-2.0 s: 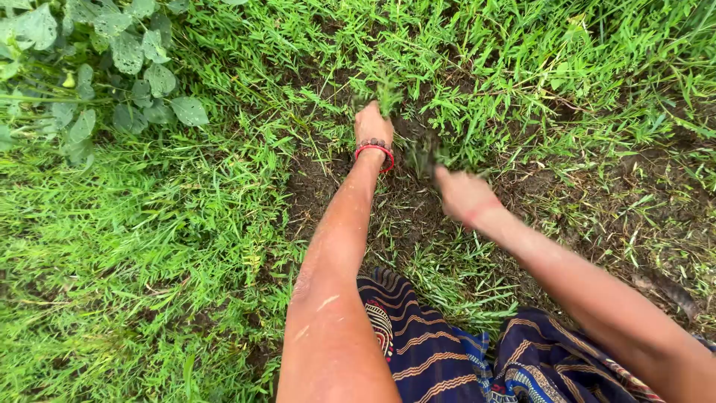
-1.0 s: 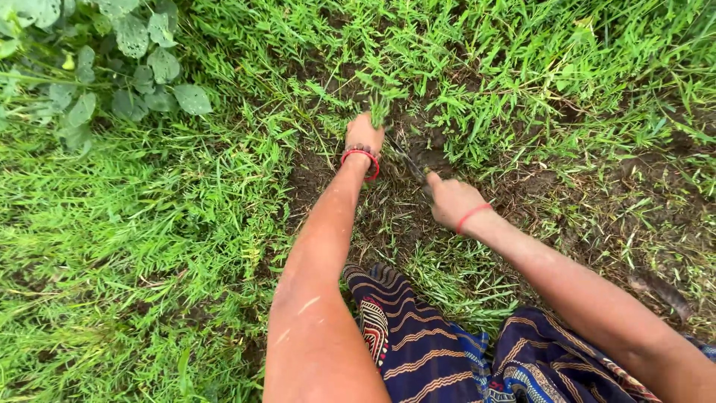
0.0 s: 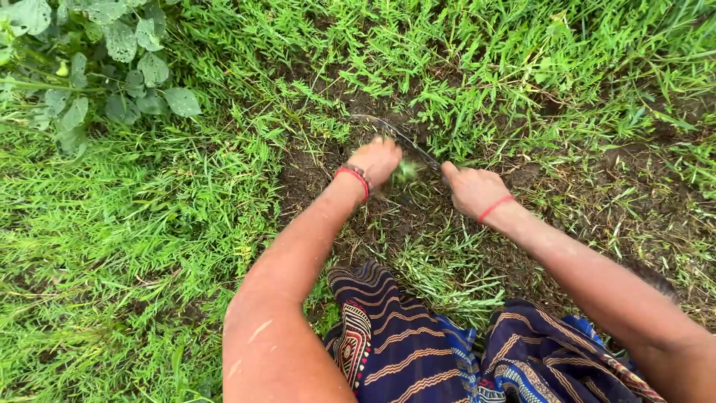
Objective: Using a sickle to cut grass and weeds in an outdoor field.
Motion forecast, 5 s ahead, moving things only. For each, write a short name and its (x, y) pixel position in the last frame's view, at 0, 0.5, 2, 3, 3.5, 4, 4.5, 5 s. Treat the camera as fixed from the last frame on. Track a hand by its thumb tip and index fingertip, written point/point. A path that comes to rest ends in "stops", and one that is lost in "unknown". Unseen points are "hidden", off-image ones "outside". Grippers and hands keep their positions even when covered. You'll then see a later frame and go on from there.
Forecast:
curved metal sickle: (412, 144) (444, 164) (377, 155) (356, 170) (408, 179) (363, 144) (365, 154) (516, 216)
bunch of grass and weeds: (403, 170) (404, 161) (333, 166) (309, 143) (307, 121) (312, 108) (325, 107) (448, 160)
left hand: (385, 163)/(388, 158) (385, 181)/(394, 165) (342, 179)/(333, 176) (327, 153)/(306, 150) (311, 132)/(304, 130) (321, 125)/(292, 100) (324, 118)/(324, 113) (451, 173)/(436, 167)
right hand: (454, 182)/(453, 175) (479, 215)/(480, 198) (414, 189)/(413, 181) (394, 213)/(392, 200) (440, 239)/(439, 220) (383, 163)/(379, 155) (395, 184)/(387, 171) (556, 278)/(558, 254)

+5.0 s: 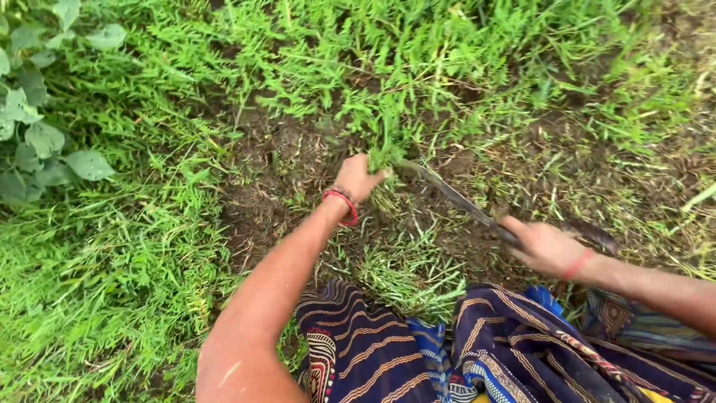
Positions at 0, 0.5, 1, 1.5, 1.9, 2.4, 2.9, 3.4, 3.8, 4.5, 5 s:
curved metal sickle: (459, 199) (474, 187) (473, 227) (431, 178) (441, 193) (480, 225) (453, 180) (430, 209) (421, 155) (402, 175) (395, 157)
bunch of grass and weeds: (383, 159) (413, 164) (434, 169) (362, 159) (401, 136) (457, 195) (374, 137) (411, 126) (350, 127) (385, 90) (351, 107)
left hand: (388, 172)/(372, 169) (415, 181)/(400, 155) (421, 183)/(418, 180) (370, 173)/(346, 160) (407, 156)/(390, 140) (444, 207)/(448, 190) (372, 156)/(363, 147) (402, 147)/(399, 143) (353, 140)/(347, 136) (374, 111)/(372, 103) (355, 125)/(342, 110)
right hand: (507, 250)/(504, 227) (512, 231)/(509, 214) (511, 271)/(504, 250) (470, 219)/(466, 206) (459, 226)/(459, 213) (512, 265)/(506, 241) (479, 237)/(478, 214) (446, 246)/(446, 226) (444, 207)/(449, 190) (410, 198)/(417, 181) (416, 190)/(417, 174)

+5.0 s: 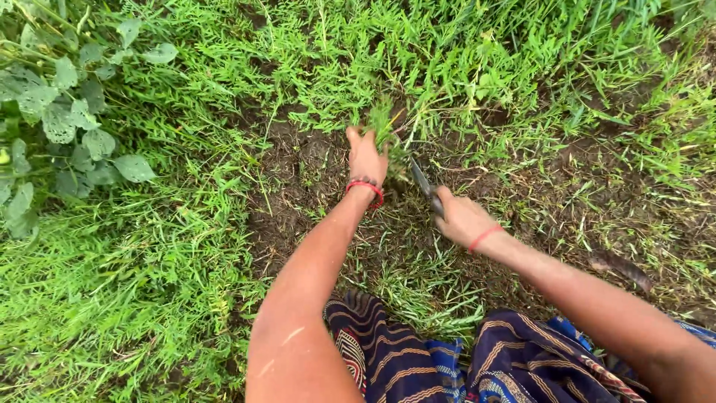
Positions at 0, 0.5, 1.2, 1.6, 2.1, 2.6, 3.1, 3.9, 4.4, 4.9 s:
curved metal sickle: (422, 180) (426, 193) (436, 177) (418, 168) (421, 223) (395, 188) (416, 188) (390, 131) (396, 162) (357, 115)
bunch of grass and weeds: (383, 129) (400, 133) (445, 211) (360, 141) (377, 150) (362, 140) (378, 149) (351, 88) (379, 94) (327, 106)
left hand: (385, 146)/(374, 130) (389, 151)/(387, 138) (440, 227)/(440, 215) (368, 158)/(344, 129) (381, 160)/(369, 156) (357, 159)/(349, 137) (379, 163)/(378, 150) (365, 102)/(329, 76) (367, 113)/(367, 109) (342, 123)/(327, 126)
right hand: (440, 214)/(442, 198) (449, 231)/(451, 214) (473, 245)/(477, 228) (443, 209)/(448, 194) (452, 273)/(453, 251) (416, 218)/(417, 204) (439, 234)/(441, 217) (400, 147)/(398, 136) (417, 194)/(420, 179) (397, 146)/(392, 139)

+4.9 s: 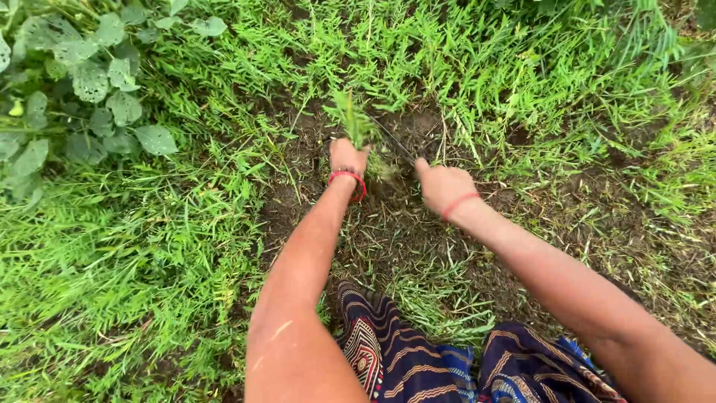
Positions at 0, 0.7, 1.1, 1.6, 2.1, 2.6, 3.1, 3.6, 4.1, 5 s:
curved metal sickle: (395, 143) (406, 197) (398, 165) (389, 155) (484, 133) (456, 41) (647, 141) (592, 205) (666, 154) (617, 279)
bunch of grass and weeds: (356, 129) (395, 126) (337, 120) (349, 108) (437, 167) (461, 214) (414, 233) (508, 165) (599, 273) hidden
left hand: (369, 148)/(353, 149) (375, 135)/(376, 132) (342, 131)/(334, 130) (346, 124)/(338, 106) (410, 167)/(417, 159) (437, 213)/(442, 192) (388, 228)/(402, 215) (520, 162)/(510, 151) (587, 248)/(591, 207) (585, 229)/(580, 185)
right hand: (433, 180)/(427, 172) (442, 240)/(438, 221) (428, 211)/(431, 194) (406, 175)/(404, 165) (512, 201)/(522, 185) (514, 100)/(518, 73) (685, 200)/(689, 178) (635, 261)/(625, 241) (667, 230)/(678, 210) (625, 335)/(633, 326)

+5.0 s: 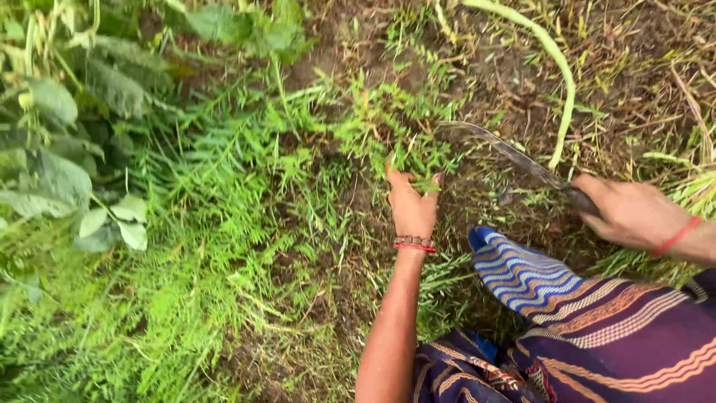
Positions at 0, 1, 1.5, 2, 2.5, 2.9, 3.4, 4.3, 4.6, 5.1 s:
curved metal sickle: (524, 161) (535, 182) (456, 139) (492, 171) (509, 187) (535, 115) (477, 132) (503, 165) (498, 145) (479, 140)
small tuft of leafy weeds: (424, 182) (426, 191) (410, 147) (423, 176) (433, 190) (437, 179) (407, 124) (414, 121) (417, 148) (416, 126)
left hand: (438, 180)/(391, 155) (427, 181)/(438, 185) (431, 142)/(379, 135) (432, 173)/(429, 161) (445, 183)/(448, 179) (451, 166)/(457, 166) (425, 125)/(374, 102) (424, 114)/(426, 111) (424, 141)/(428, 140) (426, 118)/(424, 110)
right hand: (578, 214)/(581, 191) (625, 228)/(602, 208) (487, 153)/(483, 146) (545, 205)/(535, 181) (574, 220)/(564, 206) (576, 169)/(584, 157) (494, 166)/(507, 150) (527, 208)/(530, 190) (532, 192)/(531, 166) (510, 179)/(513, 155)

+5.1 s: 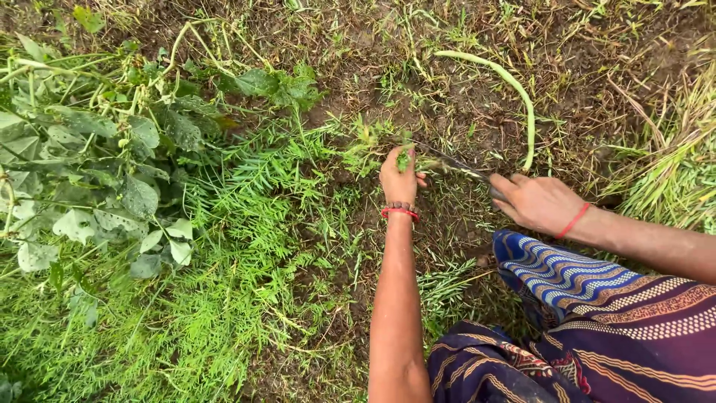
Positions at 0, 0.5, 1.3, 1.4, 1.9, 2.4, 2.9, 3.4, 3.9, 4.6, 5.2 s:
curved metal sickle: (461, 168) (486, 187) (452, 186) (475, 206) (400, 158) (411, 179) (446, 164) (396, 144) (456, 191) (456, 182) (484, 210)
small tuft of leafy weeds: (405, 160) (382, 196) (397, 152) (397, 168) (369, 189) (365, 157) (380, 219) (342, 161) (365, 156) (388, 189) (399, 189)
left hand: (413, 152)/(411, 145) (381, 186)/(387, 187) (404, 157)/(401, 156) (408, 175)/(402, 163) (375, 183)/(372, 179) (370, 158)/(363, 156) (387, 205)/(382, 202) (354, 156)/(361, 158) (372, 144)/(346, 151) (405, 193)/(387, 179) (410, 183)/(408, 183)
right hand: (494, 201)/(494, 178) (533, 231)/(528, 211) (479, 214)/(478, 194) (519, 245)/(518, 231) (439, 187)/(442, 172) (432, 192)/(433, 174) (490, 202)/(490, 183) (440, 174)/(442, 155) (485, 220)/(483, 192) (504, 214)/(505, 195) (529, 244)/(532, 227)

